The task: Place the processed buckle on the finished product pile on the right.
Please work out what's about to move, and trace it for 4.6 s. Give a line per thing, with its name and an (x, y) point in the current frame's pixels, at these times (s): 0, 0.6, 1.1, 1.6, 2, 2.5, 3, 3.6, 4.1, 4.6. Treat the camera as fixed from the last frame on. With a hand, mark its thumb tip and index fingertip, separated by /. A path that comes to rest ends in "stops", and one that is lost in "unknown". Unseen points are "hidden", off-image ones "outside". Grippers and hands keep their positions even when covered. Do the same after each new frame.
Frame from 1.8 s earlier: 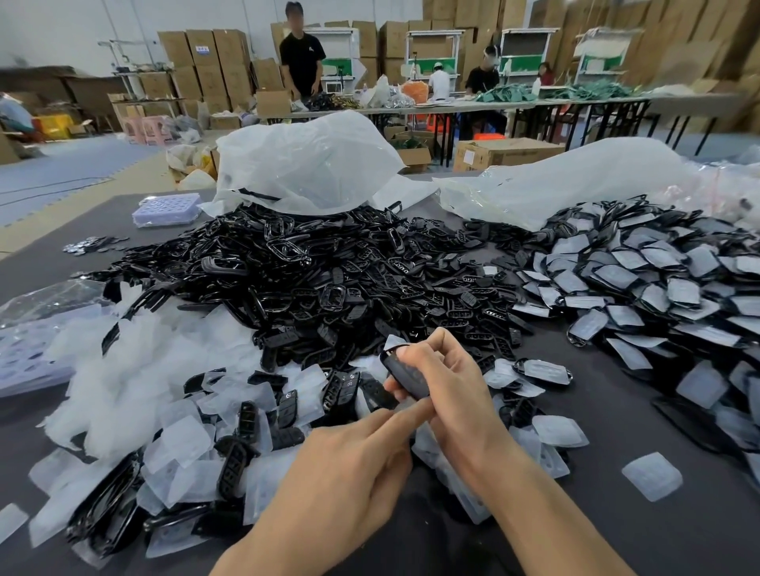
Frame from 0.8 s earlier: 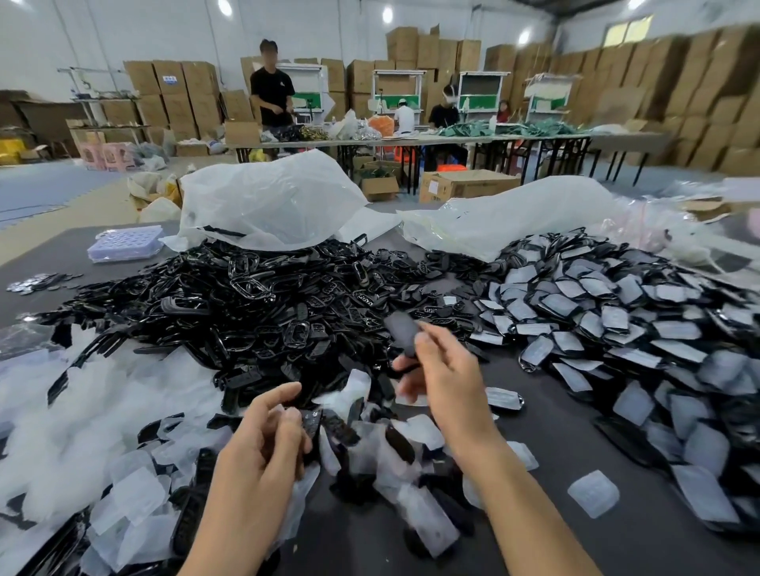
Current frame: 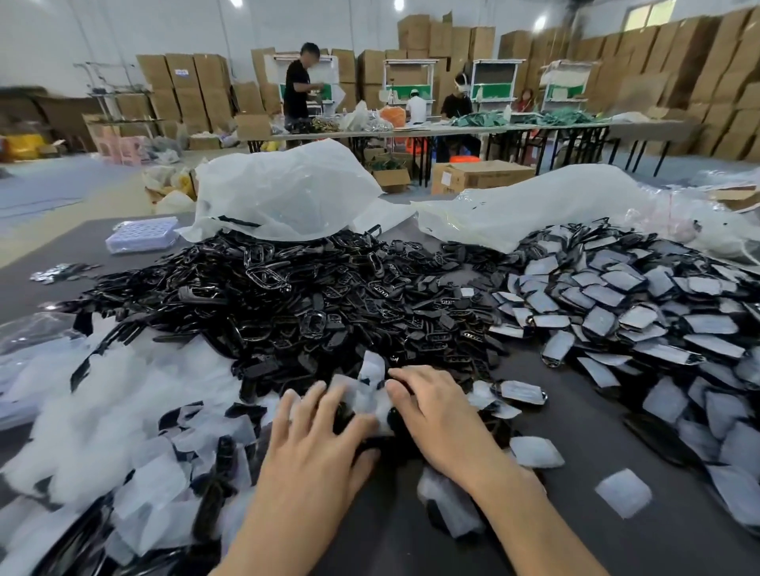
black plastic buckle: hidden hidden hidden hidden hidden hidden hidden (341, 380) (366, 374) (338, 373)
bunch of black plastic buckle frames: (243, 289) (243, 289) (243, 289) (243, 289) (227, 297) (211, 324) (231, 342) (181, 398) stops
left hand: (366, 472)/(365, 437) (308, 393)/(296, 373) (275, 374)/(286, 373) (196, 257)/(210, 285) (217, 252)/(220, 268) (212, 281)/(216, 291) (201, 285)/(204, 296) (292, 380)/(304, 357) (306, 398)/(318, 381) (329, 420)/(338, 391)
right hand: (390, 381)/(388, 366) (390, 375)/(382, 357) (273, 554)/outside (259, 272)/(260, 247) (238, 264)/(248, 254) (221, 306)/(234, 295) (297, 300)/(280, 306) (343, 382)/(335, 368) (373, 366)/(362, 331) (359, 366)/(332, 353)

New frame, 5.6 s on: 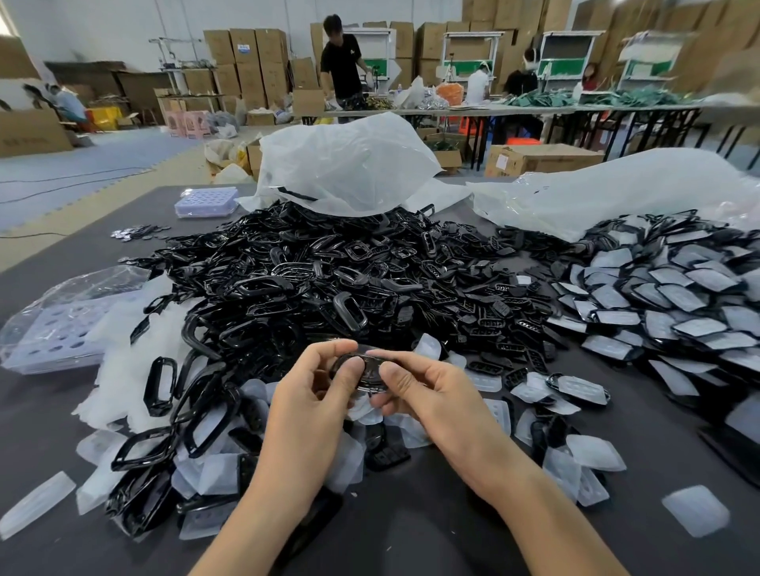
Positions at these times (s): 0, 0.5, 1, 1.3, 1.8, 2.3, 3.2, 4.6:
black plastic buckle: (363, 372) (431, 336) (377, 363) (385, 355) (388, 350) (412, 337) (393, 354) (389, 357)
translucent protective film: hidden hidden (358, 382) (367, 377) (359, 368) (382, 360) (368, 359) (383, 378)
left hand: (356, 361)/(361, 347) (363, 423)/(353, 412) (346, 365)/(352, 374) (354, 363)/(363, 360) (342, 354)/(360, 354) (375, 375)/(381, 340) (354, 362)/(366, 340) (365, 368)/(365, 364)
right hand: (377, 366)/(362, 351) (432, 336)/(432, 322) (376, 362)/(370, 346) (384, 357)/(372, 342) (388, 356)/(374, 339) (412, 345)/(400, 333) (390, 358)/(372, 345) (384, 359)/(382, 343)

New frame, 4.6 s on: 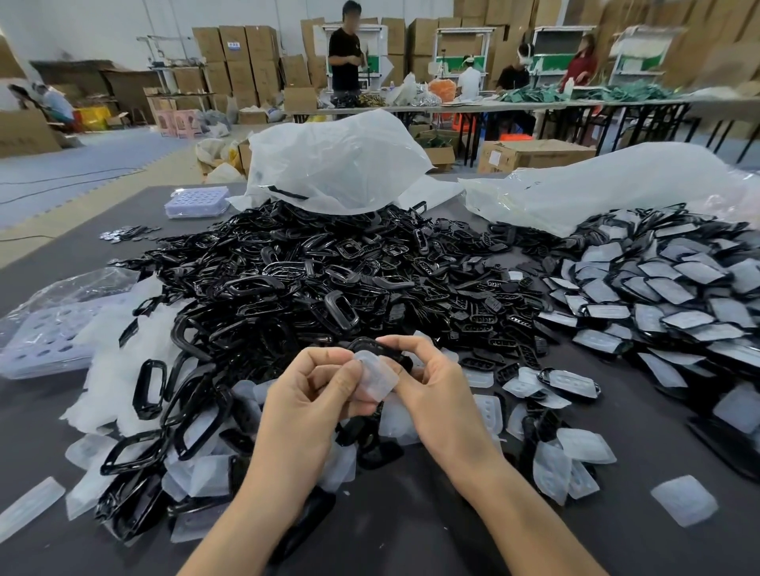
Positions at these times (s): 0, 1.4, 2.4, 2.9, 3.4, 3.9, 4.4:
black plastic buckle: (380, 355) (382, 361) (390, 368) (380, 364) (394, 393) (410, 373) (385, 378)
translucent protective film: (374, 376) (375, 362) (387, 368) (375, 366) (394, 395) (410, 375) (383, 381)
left hand: (355, 367)/(356, 362) (351, 363)/(356, 354) (365, 375)/(378, 361) (355, 368)/(368, 360) (369, 378)/(392, 353) (407, 432)/(439, 401) (362, 368)/(376, 371)
right hand: (375, 357)/(373, 341) (381, 357)/(373, 340) (376, 365)/(373, 355) (383, 354)/(369, 351) (372, 370)/(380, 374) (398, 352)/(417, 363) (368, 362)/(360, 359)

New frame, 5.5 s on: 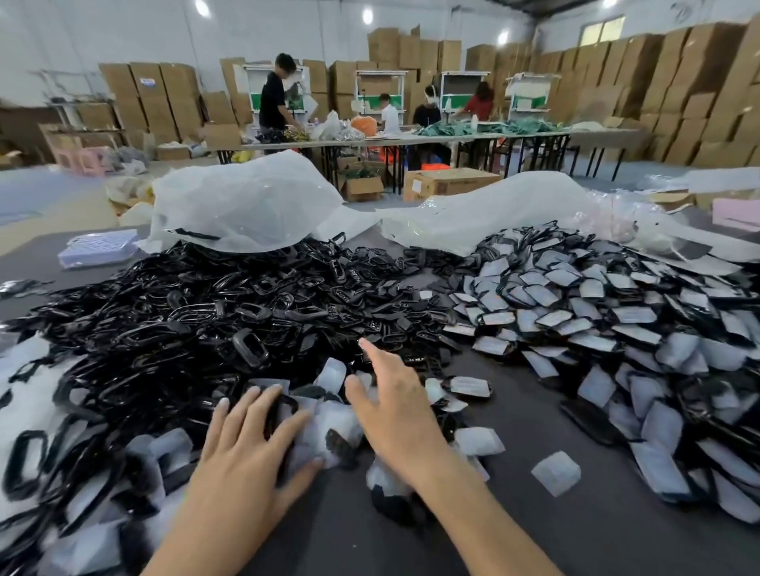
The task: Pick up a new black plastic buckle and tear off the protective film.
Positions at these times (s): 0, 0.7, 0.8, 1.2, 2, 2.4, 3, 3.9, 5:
black plastic buckle: hidden hidden hidden (310, 396) (338, 372) (332, 377) (307, 395) (296, 404) (319, 377)
left hand: (317, 441)/(298, 429) (279, 416)/(279, 397) (282, 415)/(289, 403) (250, 395)/(271, 398) (241, 403)/(255, 365) (259, 405)/(279, 386) (274, 409)/(288, 396) (279, 411)/(290, 399) (261, 413)/(270, 373)
right hand: (350, 374)/(359, 336) (322, 391)/(323, 402) (318, 385)/(308, 384) (323, 376)/(311, 366) (355, 358)/(326, 355) (342, 364)/(316, 361) (330, 369)/(313, 359) (297, 405)/(286, 396) (321, 372)/(311, 367)

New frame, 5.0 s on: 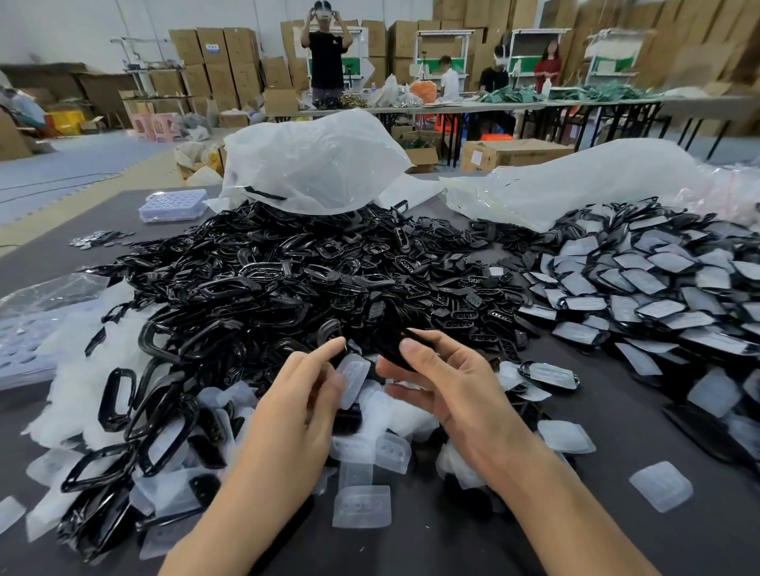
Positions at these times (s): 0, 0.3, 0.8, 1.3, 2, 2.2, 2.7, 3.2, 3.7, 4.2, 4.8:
black plastic buckle: (400, 348) (384, 358) (408, 344) (390, 359) (383, 374) (381, 372) (385, 378) (398, 403) (412, 378) (409, 394) (402, 402)
translucent protective film: (351, 379) (378, 397) (381, 372) (377, 382) (376, 376) (375, 374) (380, 381) (397, 405) (412, 381) (409, 396) (402, 404)
left hand: (340, 378)/(348, 338) (357, 394)/(389, 386) (363, 381)/(376, 372) (358, 380)/(357, 380) (354, 382)/(360, 371) (350, 380)/(357, 377) (358, 383)/(368, 380) (372, 392)/(393, 368) (401, 453)/(437, 413) (363, 409)/(392, 389) (339, 393)/(362, 382)
right hand: (404, 343)/(391, 336) (392, 353)/(371, 345) (406, 338)/(392, 331) (380, 360)/(387, 352) (372, 371)/(369, 354) (377, 362)/(369, 348) (380, 366)/(365, 362) (379, 384)/(382, 386) (403, 362)/(418, 374) (395, 372)/(415, 384) (388, 378)/(404, 388)

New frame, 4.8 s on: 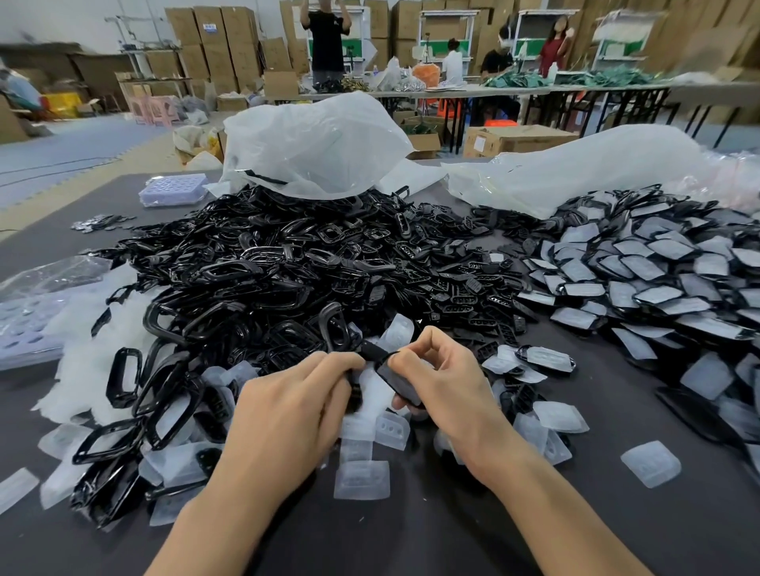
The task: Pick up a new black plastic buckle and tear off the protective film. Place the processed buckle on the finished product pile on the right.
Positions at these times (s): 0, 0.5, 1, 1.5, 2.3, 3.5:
black plastic buckle: (401, 381) (382, 360) (374, 358) hidden hidden hidden
translucent protective film: (401, 384) (380, 361) (371, 358) hidden hidden hidden
left hand: (340, 372)/(362, 363) (360, 360)/(378, 356) (344, 360)/(366, 346) (389, 410)/(410, 382) (331, 393)/(341, 350) (316, 375)/(319, 358)
right hand: (388, 359)/(404, 368) (369, 359)/(365, 345) (387, 348)/(373, 347) (705, 229)/(727, 230) (382, 357)/(379, 334) (367, 377)/(365, 349)

